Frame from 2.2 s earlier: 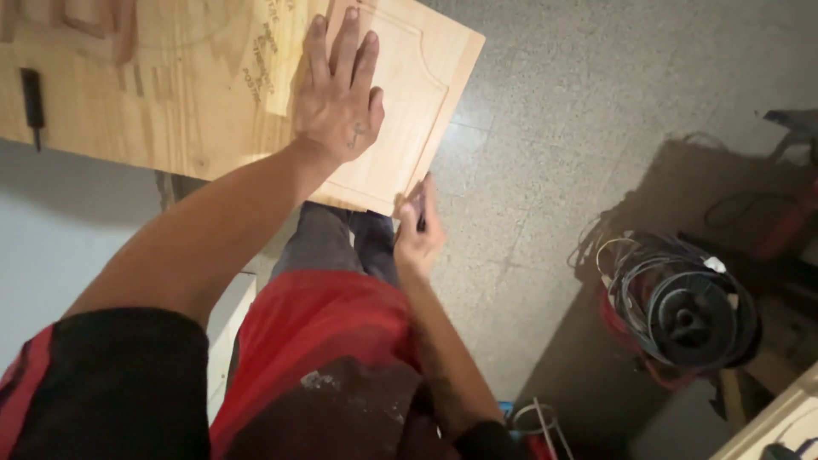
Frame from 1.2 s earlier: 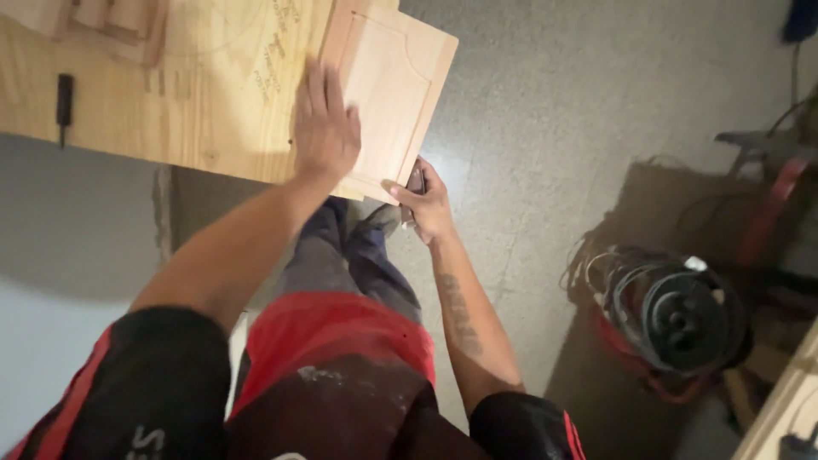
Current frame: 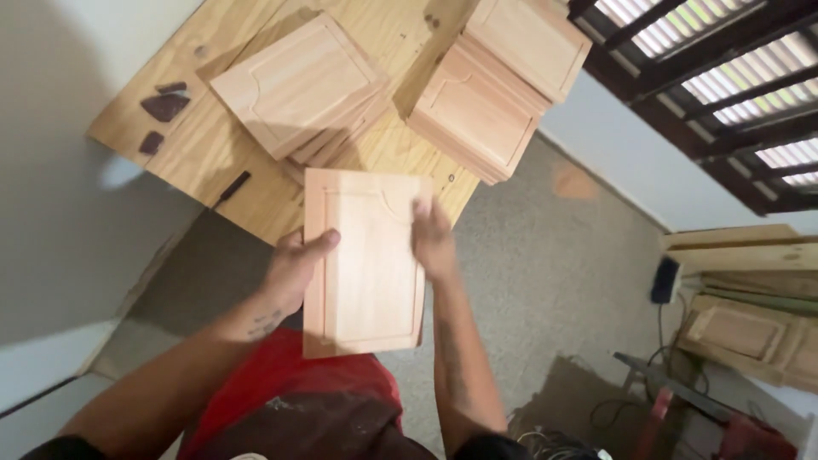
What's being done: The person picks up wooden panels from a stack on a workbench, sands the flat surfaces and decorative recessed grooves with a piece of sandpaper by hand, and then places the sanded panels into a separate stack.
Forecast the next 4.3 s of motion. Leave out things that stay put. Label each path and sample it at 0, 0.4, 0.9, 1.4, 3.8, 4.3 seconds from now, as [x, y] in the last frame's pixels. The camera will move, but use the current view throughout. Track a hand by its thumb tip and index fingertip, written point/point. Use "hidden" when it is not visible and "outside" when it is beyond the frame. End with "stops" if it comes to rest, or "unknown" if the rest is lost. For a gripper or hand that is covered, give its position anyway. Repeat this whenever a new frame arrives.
light wooden panel with groove: [367, 259] [357, 172] [397, 213] [400, 300] [465, 93] [472, 108]
left hand: [346, 232]/[338, 232] [321, 141]/[309, 155] [353, 242]/[357, 241] [379, 248]/[398, 228] [308, 384]/[302, 373] [265, 252]/[255, 252]
right hand: [418, 211]/[414, 197] [416, 265]/[414, 253] [498, 250]/[485, 240] [494, 293]/[498, 300] [482, 138]/[530, 130] [473, 173]/[489, 159]

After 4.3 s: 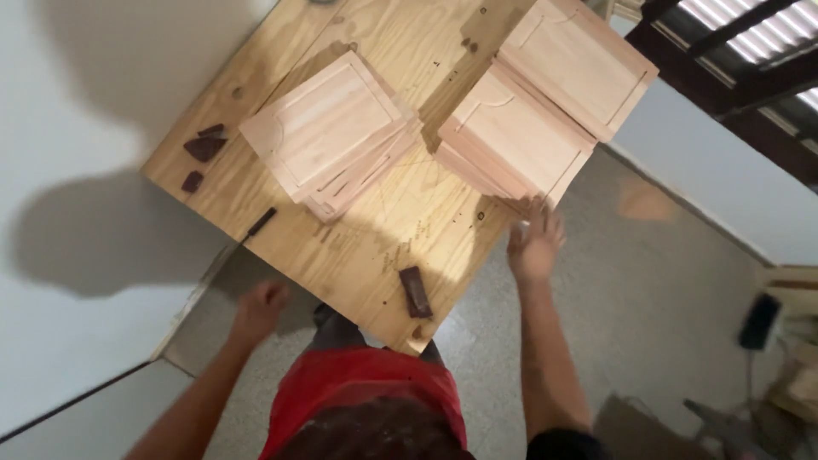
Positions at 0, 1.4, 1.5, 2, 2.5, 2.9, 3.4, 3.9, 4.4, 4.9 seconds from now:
light wooden panel with groove: [322, 124] [430, 292] [430, 290] [427, 278] [422, 280] [426, 283] [420, 283] [426, 276] stops
dark folded sandpaper: [415, 291] [399, 432] [395, 433] [423, 453] [468, 368] [484, 313] [463, 348] [477, 327] [504, 293] [468, 345]
left hand: [286, 293]/[280, 289] [384, 266]/[392, 267] [386, 265]/[393, 265] [372, 258]/[366, 253] [472, 279]/[461, 268] [465, 278]/[459, 269] stops
right hand: [509, 225]/[531, 209] [400, 431]/[411, 410] [398, 429]/[408, 411] [426, 449]/[436, 425] [461, 372]/[481, 358] [476, 312]/[495, 303] [463, 339]/[483, 328] [471, 326]/[489, 317] [492, 298]/[511, 291] [463, 346]/[478, 334]

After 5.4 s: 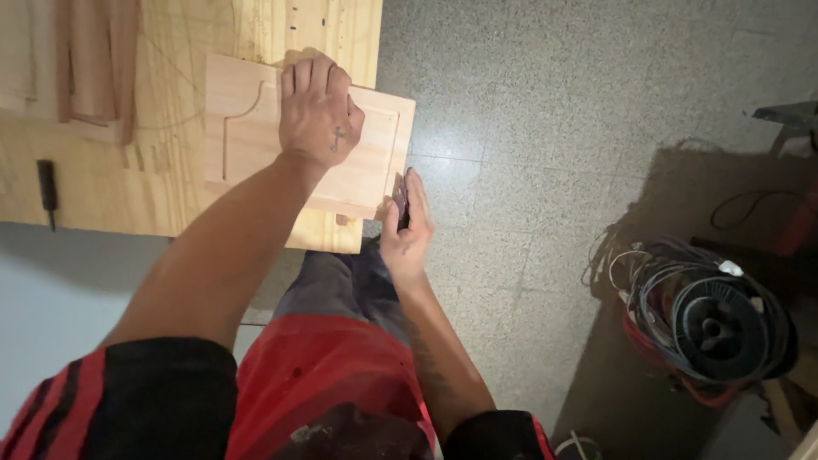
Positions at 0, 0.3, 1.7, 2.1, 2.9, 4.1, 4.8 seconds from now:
light wooden panel with groove: [307, 135] [307, 135] [316, 146] [316, 148] [313, 141] [322, 147] [309, 144]
dark folded sandpaper: [401, 199] [409, 196] hidden [397, 154] [416, 127] [389, 236] [397, 227]
left hand: [345, 103]/[338, 92] [347, 107]/[339, 88] [338, 108]/[340, 98] [340, 108]/[340, 95] [330, 101]/[339, 93] [351, 98]/[344, 91] [325, 116]/[329, 124]
right hand: [396, 204]/[411, 176] [409, 202]/[428, 172] [575, 278]/[651, 256] [391, 154]/[416, 126] [403, 128]/[425, 99] [407, 220]/[400, 203] [404, 227]/[430, 227]

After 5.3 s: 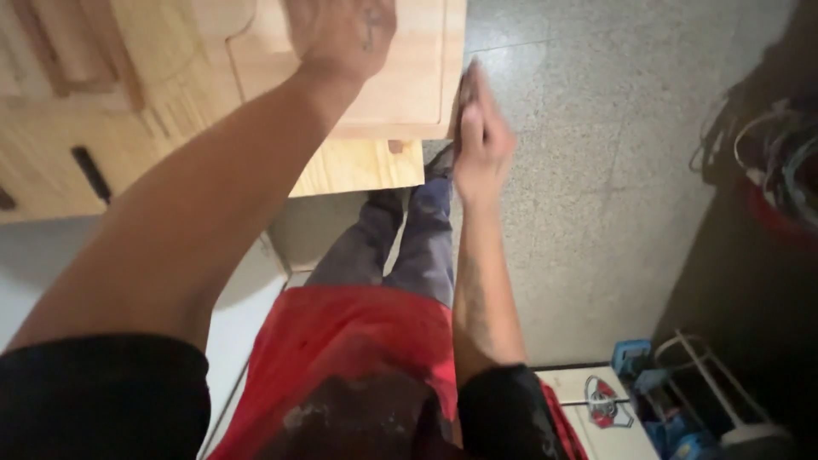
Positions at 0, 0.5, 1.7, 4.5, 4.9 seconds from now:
light wooden panel with groove: [339, 54] [334, 55] [385, 58] [368, 81] [372, 70]
dark folded sandpaper: [465, 102] outside [463, 159] [482, 117] [527, 32]
left hand: [354, 5]/[360, 17] outside outside [433, 24]/outside [432, 20]/outside
right hand: [469, 104]/[479, 70] outside [453, 156]/[456, 123] [519, 102]/[524, 75] [538, 19]/[534, 37]

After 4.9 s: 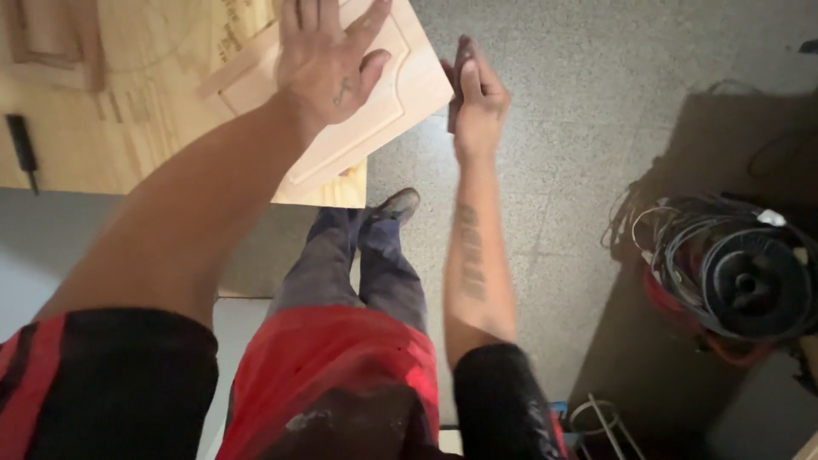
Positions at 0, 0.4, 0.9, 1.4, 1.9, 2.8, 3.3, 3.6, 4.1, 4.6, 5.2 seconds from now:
light wooden panel with groove: [330, 84] [317, 78] [308, 71] [299, 62] [304, 64] [304, 68] [312, 63] [308, 98] [299, 88] [298, 68] [307, 74]
dark folded sandpaper: [460, 82] [451, 117] [439, 105] [411, 13] outside [421, 74] [431, 128] [419, 136] [398, 176] [428, 41] [412, 15]
left hand: [387, 56]/outside [387, 65]/[395, 9] [389, 75]/[406, 21] [387, 70]/outside [387, 67]/outside [381, 77]/outside [381, 73]/[384, 1] [376, 99]/[378, 29] [375, 112]/[380, 46] [378, 106]/[378, 36] [372, 113]/[382, 39]
right hand: [468, 73]/[467, 89] [440, 122]/[449, 95] [429, 98]/[441, 72] [411, 7]/outside outside [409, 60]/[425, 22] [428, 92]/[409, 74] [424, 109]/[397, 90] [416, 148]/[395, 126] [435, 39]/[428, 11] [407, 20]/[419, 34]

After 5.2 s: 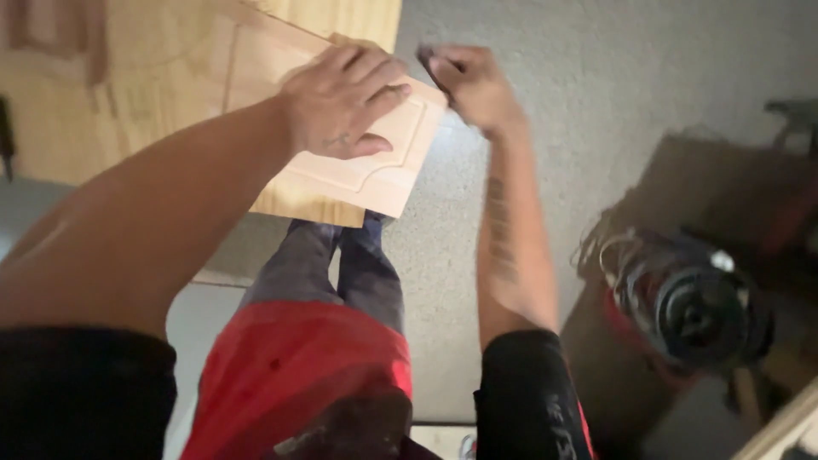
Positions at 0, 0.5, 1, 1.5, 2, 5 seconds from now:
light wooden panel with groove: [326, 112] [328, 132] [346, 142] [347, 125] [345, 112] hidden
dark folded sandpaper: [435, 70] [436, 210] [415, 152] [438, 58] [431, 78] [450, 195]
left hand: [386, 154]/[403, 86] [381, 120]/[398, 86] [411, 108]/[411, 41] stops
right hand: [429, 74]/[439, 89] [414, 221]/[418, 201] [426, 144]/[402, 122] [449, 58]/[417, 34] [444, 66]/[416, 36] [441, 196]/[461, 181]

